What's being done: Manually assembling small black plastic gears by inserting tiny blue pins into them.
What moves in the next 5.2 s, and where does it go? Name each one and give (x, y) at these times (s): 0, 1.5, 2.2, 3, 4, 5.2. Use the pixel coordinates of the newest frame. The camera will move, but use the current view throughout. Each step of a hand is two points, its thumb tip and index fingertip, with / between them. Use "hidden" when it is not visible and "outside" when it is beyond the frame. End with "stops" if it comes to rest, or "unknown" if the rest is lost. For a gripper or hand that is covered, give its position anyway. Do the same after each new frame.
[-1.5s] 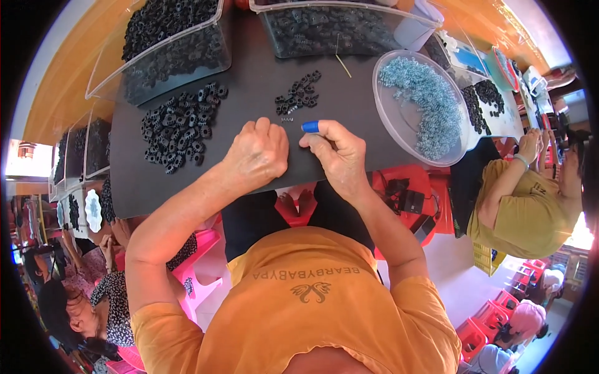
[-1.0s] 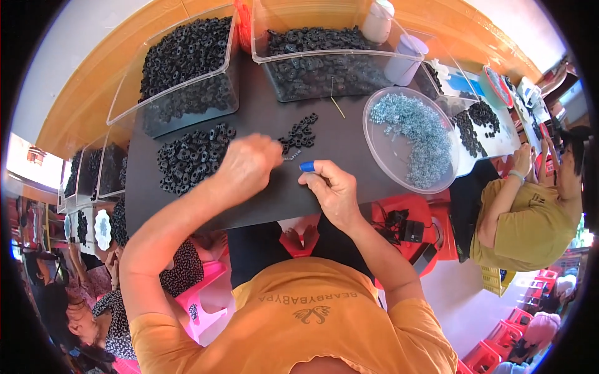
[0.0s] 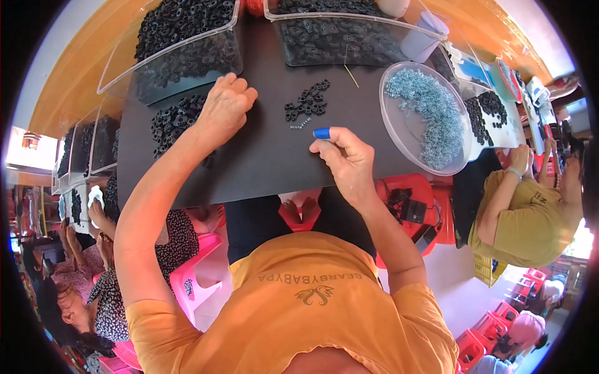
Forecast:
black oval plastic housing: hidden (275, 131) (277, 136) (286, 144) (287, 143) (283, 147)
tiny pale blue spring: (306, 122) hidden (286, 139) hidden hidden hidden
small black plastic insert: hidden hidden hidden hidden (312, 124) (289, 145)
left hand: (235, 104)/(244, 99) (281, 134)/(282, 124) (275, 134)/(273, 128) (286, 145)/(289, 141) (284, 143)/(288, 135) (288, 148)/(290, 142)
right hand: (321, 145)/(318, 137) (316, 131)/(320, 127) (299, 143)/(302, 135) (328, 125)/(333, 124) (314, 133)/(320, 124) (299, 147)/(302, 143)

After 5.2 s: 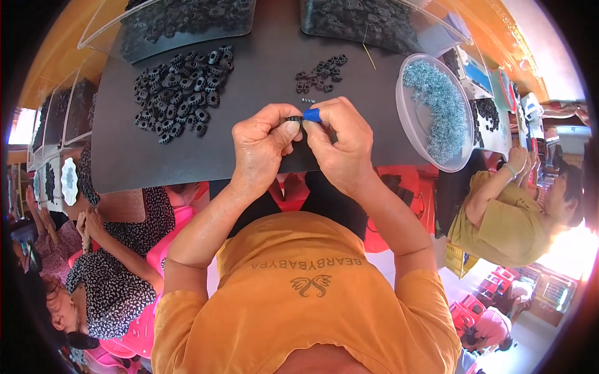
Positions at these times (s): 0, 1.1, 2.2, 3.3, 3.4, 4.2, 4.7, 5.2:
black oval plastic housing: (293, 121) hidden outside hidden hidden hidden hidden hidden
black oval plastic housing: hidden hidden hidden hidden hidden (283, 91) (287, 104) (280, 105)
tiny pale blue spring: (308, 100) (308, 100) (308, 100) (308, 100) (308, 100) (308, 100) (302, 101) (301, 113)
left hand: (298, 122)/(302, 116) (278, 128)/(288, 118) outside (255, 78)/(256, 65) (260, 75)/(256, 65) (277, 99)/(283, 86) (287, 115)/(294, 99) (278, 102)/(277, 94)
right hand: (311, 123)/(317, 119) (329, 128)/(328, 121) (349, 85)/(353, 76) (342, 101)/(346, 89) (342, 104)/(348, 91) (314, 107)/(318, 101) (308, 106)/(312, 104) (308, 121)/(315, 114)

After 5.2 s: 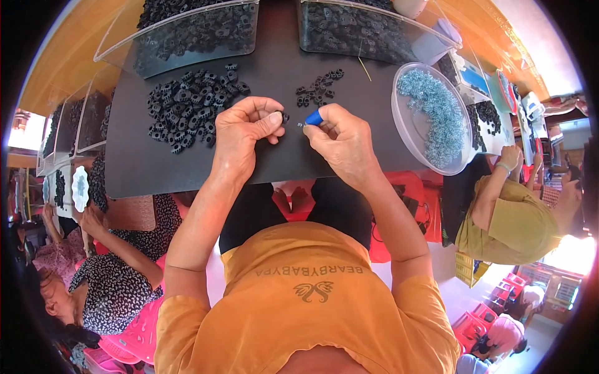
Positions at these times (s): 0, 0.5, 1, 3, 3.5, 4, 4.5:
black oval plastic housing: (283, 118) (291, 129) (296, 133) stops
left hand: (280, 114)/(279, 108) (287, 127)/(288, 118) (294, 134)/(298, 126) (301, 136)/(302, 125) stops
right hand: (308, 132)/(315, 125) (307, 132)/(313, 127) (314, 128)/(317, 127) (342, 105)/(346, 99) (347, 119)/(347, 114) (312, 128)/(312, 119) (315, 130)/(311, 117)

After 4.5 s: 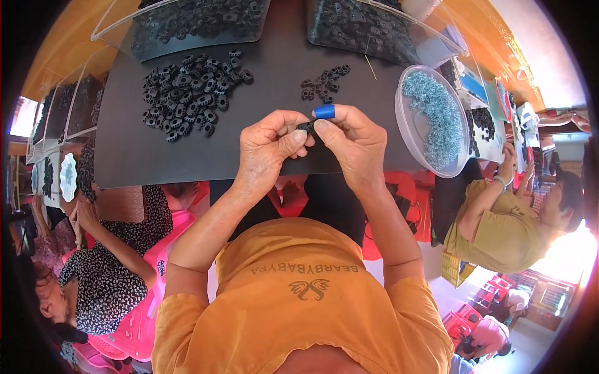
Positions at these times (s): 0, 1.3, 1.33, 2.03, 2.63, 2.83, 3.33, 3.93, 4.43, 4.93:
black oval plastic housing: (304, 128) (302, 129) (301, 128) (297, 114) (299, 125) (295, 127) (294, 127) (293, 123) (299, 120) hidden
left hand: (305, 131)/(309, 122) (306, 135)/(310, 129) (306, 134)/(310, 128) (301, 117)/(303, 113) (300, 125)/(305, 119) (297, 127)/(302, 120) (296, 127)/(301, 123) (296, 125)/(300, 119) (301, 118)/(302, 118) (292, 126)/(292, 123)
right hand: (320, 125)/(317, 112) (319, 133)/(326, 129) (319, 132)/(326, 129) (322, 118)/(325, 109) (316, 125)/(317, 122) (308, 130)/(309, 124) (310, 131)/(316, 130) (312, 131)/(313, 121) (308, 133)/(309, 116) (319, 129)/(322, 115)

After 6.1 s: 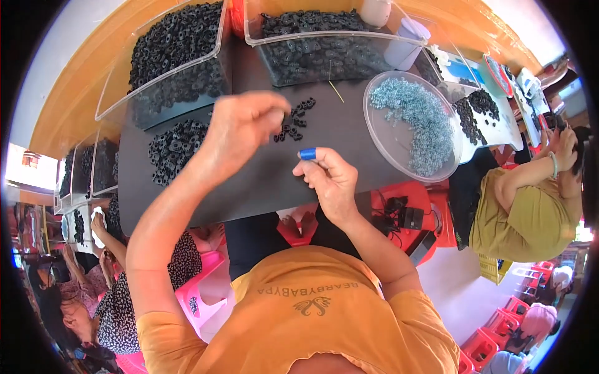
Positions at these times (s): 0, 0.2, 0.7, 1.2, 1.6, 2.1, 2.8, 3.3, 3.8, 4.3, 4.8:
black oval plastic housing: hidden hidden hidden hidden hidden hidden (278, 160) (286, 170) (278, 172) (279, 181) (275, 172)
tiny pale blue spring: hidden hidden hidden hidden hidden hidden (346, 133) (291, 168) hidden hidden hidden
left hand: (277, 119)/(287, 113) (288, 27)/(295, 7) (209, 129)/(212, 115) (230, 134)/(240, 124) (230, 139)/(238, 129) (264, 172)/(270, 155) (282, 168)/(283, 158) (286, 179)/(286, 165) (283, 179)/(281, 170) (286, 185)/(284, 176) (278, 179)/(278, 166)
right hand: (306, 165)/(302, 156) (299, 168)/(296, 158) (307, 165)/(303, 156) (322, 147)/(322, 138) (370, 139)/(372, 133) (393, 120)/(400, 123) (353, 139)/(356, 130) (300, 167)/(304, 161) (289, 173)/(292, 168) (286, 172)/(290, 173) (300, 140)/(309, 130)

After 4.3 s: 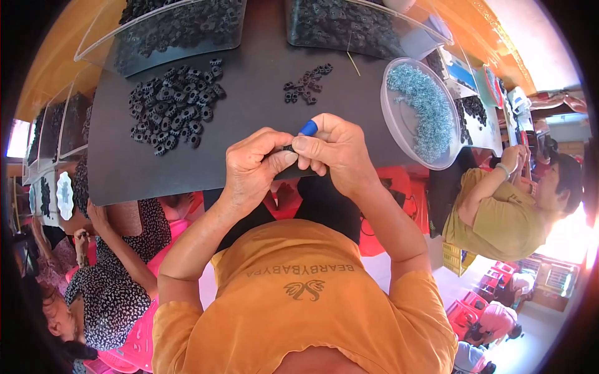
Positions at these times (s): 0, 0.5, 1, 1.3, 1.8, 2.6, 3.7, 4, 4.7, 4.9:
small black plastic insert: hidden hidden (309, 125) (300, 142) (298, 138) (298, 144) hidden hidden hidden hidden
left hand: (295, 155)/(294, 144) (288, 146)/(288, 132) (292, 147)/(292, 133) (294, 146)/(293, 132) (291, 146)/(292, 133) (299, 153)/(297, 144) (268, 136)/(274, 120) (275, 143)/(273, 136) outside outside
right hand: (299, 139)/(302, 141) (309, 107)/(321, 99) (315, 126)/(317, 125) (305, 134)/(307, 133) (306, 138)/(309, 135) (307, 144)/(315, 145) (313, 138)/(312, 127) (312, 138)/(311, 127) (311, 139)/(307, 129) (316, 138)/(314, 128)

